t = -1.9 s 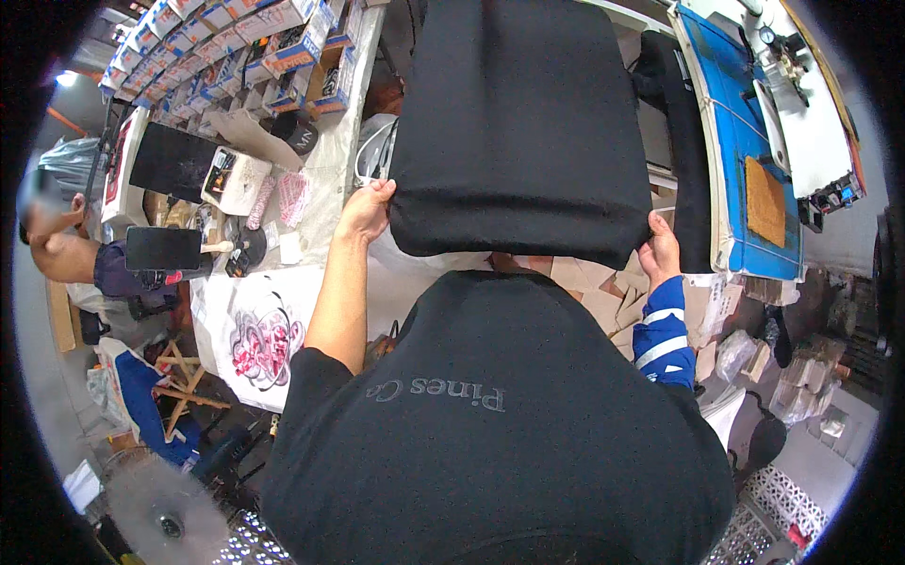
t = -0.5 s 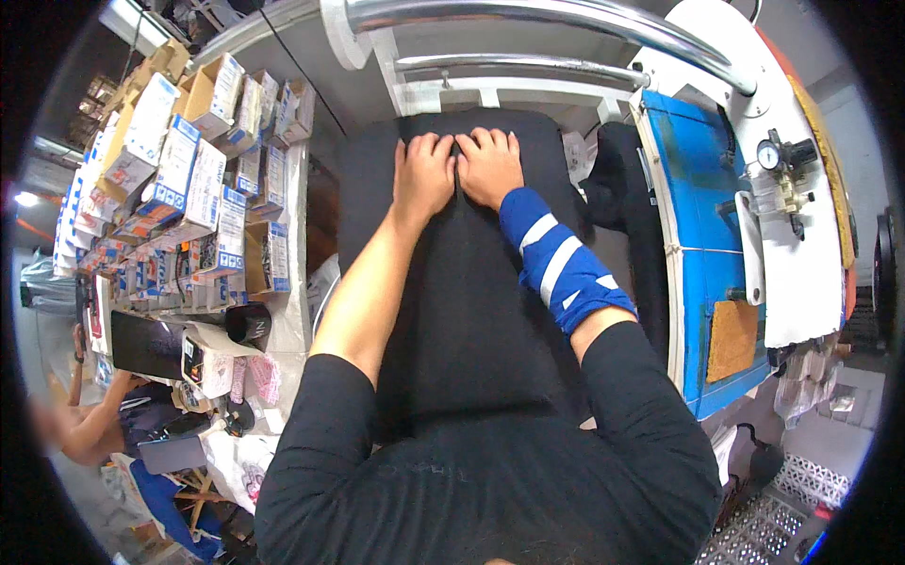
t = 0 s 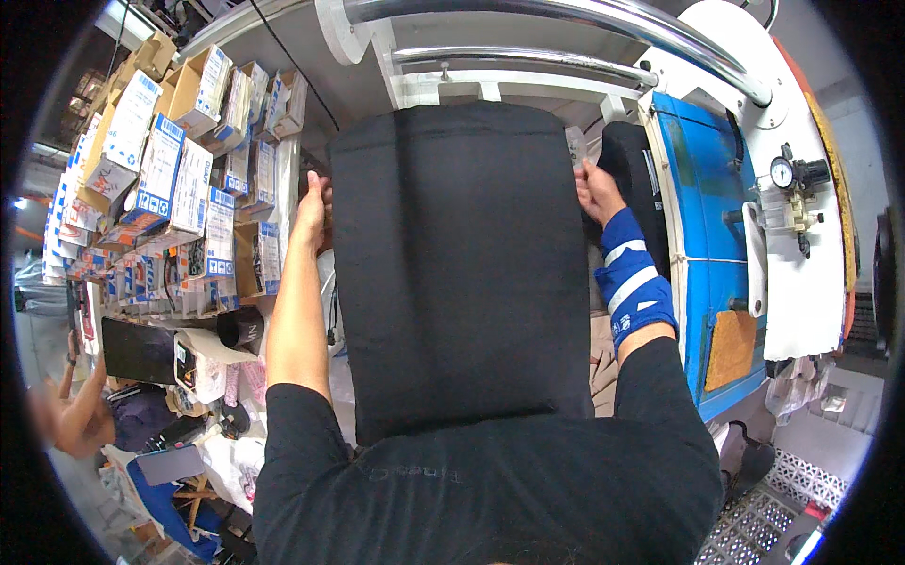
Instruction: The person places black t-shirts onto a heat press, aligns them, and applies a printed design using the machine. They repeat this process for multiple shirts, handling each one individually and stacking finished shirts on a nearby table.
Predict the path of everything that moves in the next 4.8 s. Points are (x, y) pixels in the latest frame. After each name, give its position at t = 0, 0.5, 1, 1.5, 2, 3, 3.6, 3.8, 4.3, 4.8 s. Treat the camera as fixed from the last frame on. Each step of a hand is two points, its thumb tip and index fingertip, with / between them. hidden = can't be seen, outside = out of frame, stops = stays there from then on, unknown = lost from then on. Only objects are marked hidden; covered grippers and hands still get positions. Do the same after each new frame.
black t-shirt: (461, 261) (451, 266) (449, 264) (456, 262) (456, 264) (455, 270) (460, 283) (461, 283) (460, 282) (451, 263)
left hand: (315, 177)/(325, 182) (293, 182)/(294, 186) (297, 185)/(297, 190) (311, 186)/(311, 193) (306, 182)/(300, 176) (357, 347)/(335, 324) (379, 414)/(358, 398) (377, 412)/(358, 399) (363, 376)/(348, 361) (317, 174)/(345, 182)
right hand: (574, 154)/(563, 164) (564, 148)/(567, 152) (569, 143)/(569, 147) (557, 148)/(557, 153) (557, 144)/(563, 147) (562, 305)/(579, 277) (564, 379)/(587, 353) (564, 378)/(587, 354) (579, 333)/(590, 330) (551, 147)/(525, 153)

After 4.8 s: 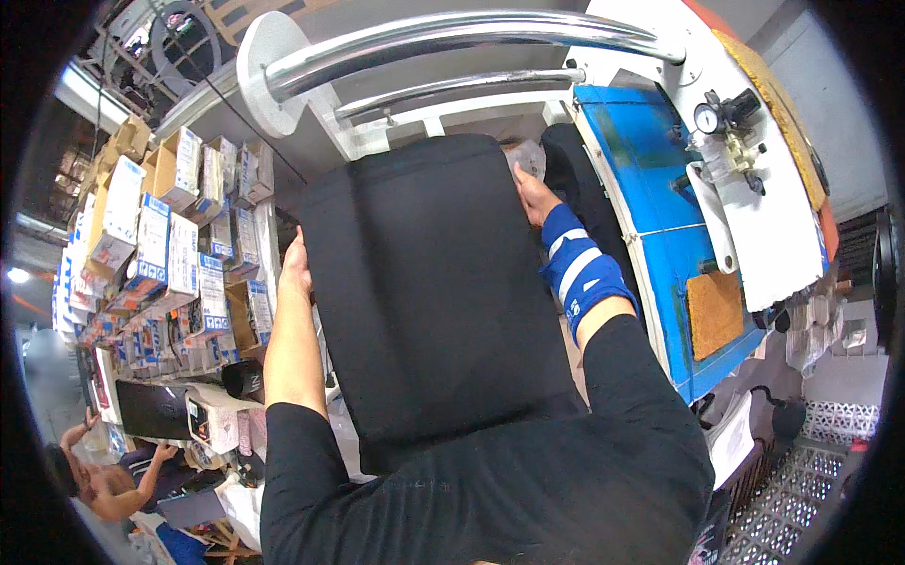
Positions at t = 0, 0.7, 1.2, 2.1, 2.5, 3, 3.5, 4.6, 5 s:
black t-shirt: (431, 290) (437, 291) (437, 292) (434, 310) (441, 306) (443, 319) (440, 305) (440, 307) (434, 299)
left hand: (299, 223)/(327, 227) (287, 225)/(287, 232) (364, 196)/(360, 185) (360, 426)/(352, 418) (342, 399)/(346, 396) (360, 415)/(350, 407) (331, 402)/(346, 396) (361, 409)/(369, 405) (333, 479)/(319, 478)
right hand: (508, 164)/(486, 175) (528, 150)/(530, 158) (431, 179)/(439, 163) (568, 350)/(574, 346) (565, 329)/(547, 333) (565, 349)/(573, 343) (569, 329)/(557, 337) (582, 331)/(570, 332) (581, 288)/(573, 274)

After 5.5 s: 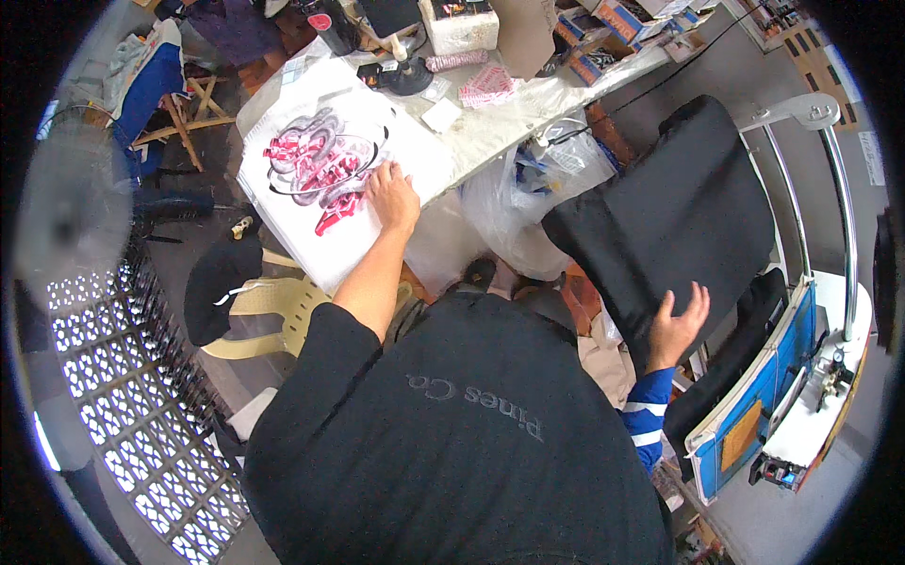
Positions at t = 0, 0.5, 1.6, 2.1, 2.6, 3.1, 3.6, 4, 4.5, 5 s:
printed transfer sheet: (322, 167) (320, 168) (725, 253) (730, 237) (730, 232) (737, 229) (731, 229) (721, 229) (731, 232) (730, 238)
left hand: (416, 181)/(394, 165) (371, 173)/(367, 168) (638, 229)/(657, 209) (642, 223)/(657, 200) (725, 162)/(739, 166) (703, 144)/(712, 141) (633, 210)/(657, 188) (635, 209)/(659, 187) (634, 210)/(658, 188) (637, 202)/(660, 184)
right hand: (672, 294)/(697, 282) (645, 298)/(664, 282) (694, 289)/(692, 284) (679, 307)/(700, 303) (677, 310)/(698, 305) (678, 307)/(703, 301) (682, 302)/(704, 300) unknown

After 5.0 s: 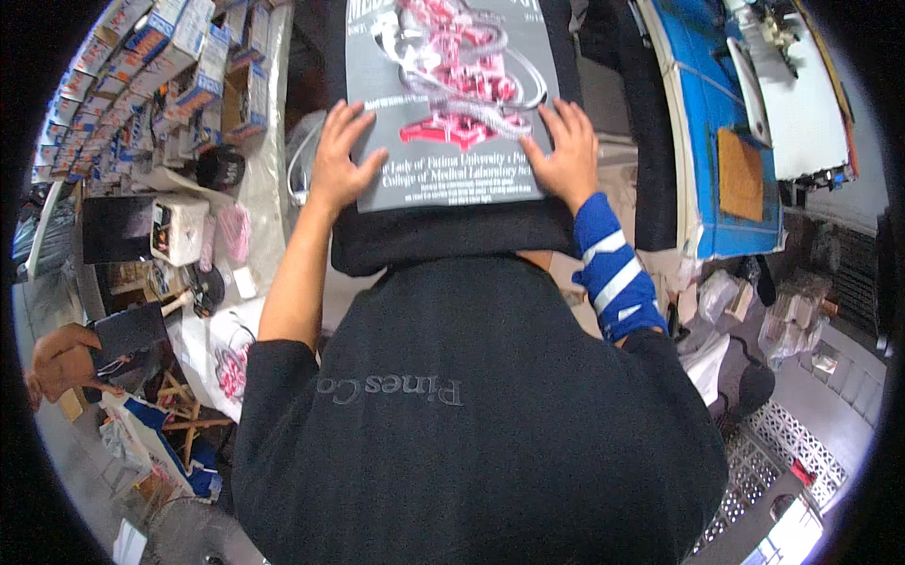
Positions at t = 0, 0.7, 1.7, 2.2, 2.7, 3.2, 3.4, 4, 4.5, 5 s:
left hand: (380, 153)/(371, 116) (381, 145)/(372, 110) (456, 198)/(459, 188) (476, 206)/(480, 194) (388, 138)/(383, 127) (374, 139)/(366, 113) (373, 139)/(366, 112) (441, 5)/outside outside outside

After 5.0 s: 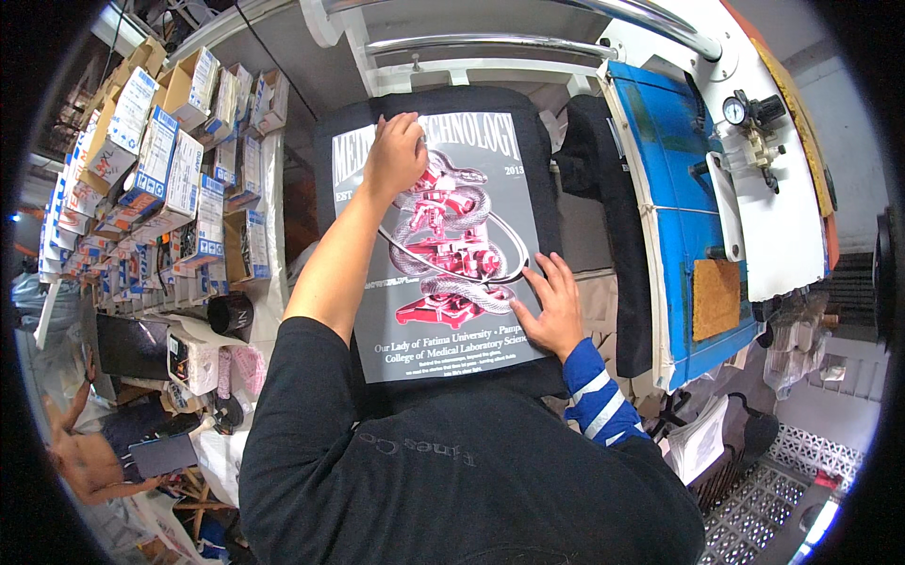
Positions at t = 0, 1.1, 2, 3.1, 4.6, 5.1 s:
black t-shirt: (438, 246) (440, 242) (446, 241) (448, 262) (509, 430) (509, 430)
blue and white heat press head: (693, 212) (693, 212) (693, 212) (693, 212) (696, 203) (618, 225)
left hand: (420, 143)/(419, 131) (318, 162)/(330, 162) (301, 162)/(299, 161) (312, 339)/(313, 324) (374, 362)/(372, 353) (380, 354)/(378, 340)
right hand: (516, 302)/(527, 271) (552, 124)/(545, 128) (556, 129)/(559, 130) (585, 294)/(578, 286) (753, 265)/(759, 271) (669, 314)/(685, 309)

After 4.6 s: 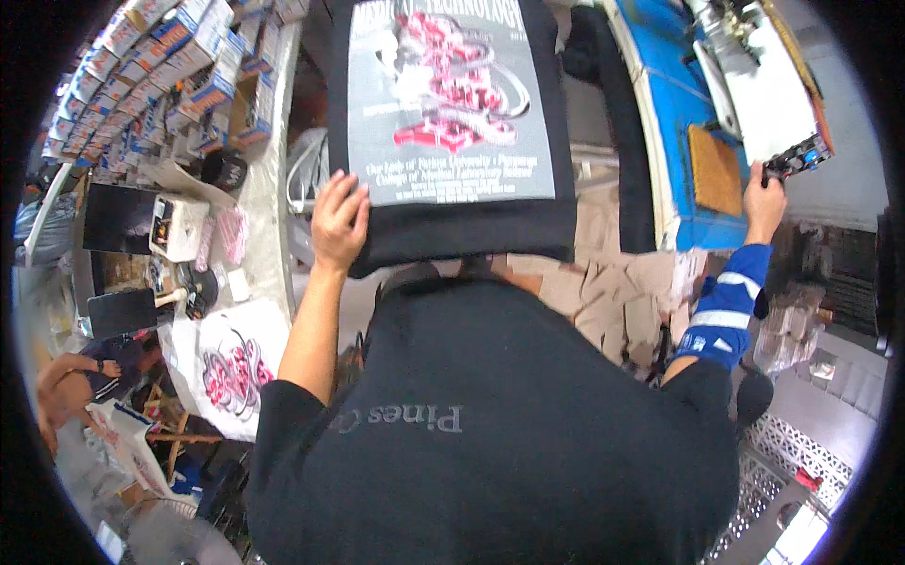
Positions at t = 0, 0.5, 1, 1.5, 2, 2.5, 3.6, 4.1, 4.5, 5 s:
blue and white heat press head: (696, 106) (616, 86) (462, 96) (475, 88) stops
black t-shirt with printed design: (622, 120) (622, 120) (622, 120) (622, 120) (622, 120) (746, 152) (618, 557) (622, 507) stops
left hand: (363, 200)/(363, 188) (370, 194)/(371, 175) (298, 263)/(304, 263) (406, 316)/(403, 317) (592, 239)/(597, 244) (685, 207)/(683, 196) (685, 515)/(684, 517) (664, 475)/(665, 481) (535, 496)/(527, 510) (520, 501)/(523, 515)
right hand: (754, 160)/(761, 176) (672, 141)/(688, 147) (466, 125)/(574, 38) (446, 151)/(497, 61) (732, 232)/(726, 226) (817, 170)/(809, 151) (568, 548)/(562, 542) (563, 480)/(555, 475) (524, 331)/(518, 323) (512, 480)/(508, 479)

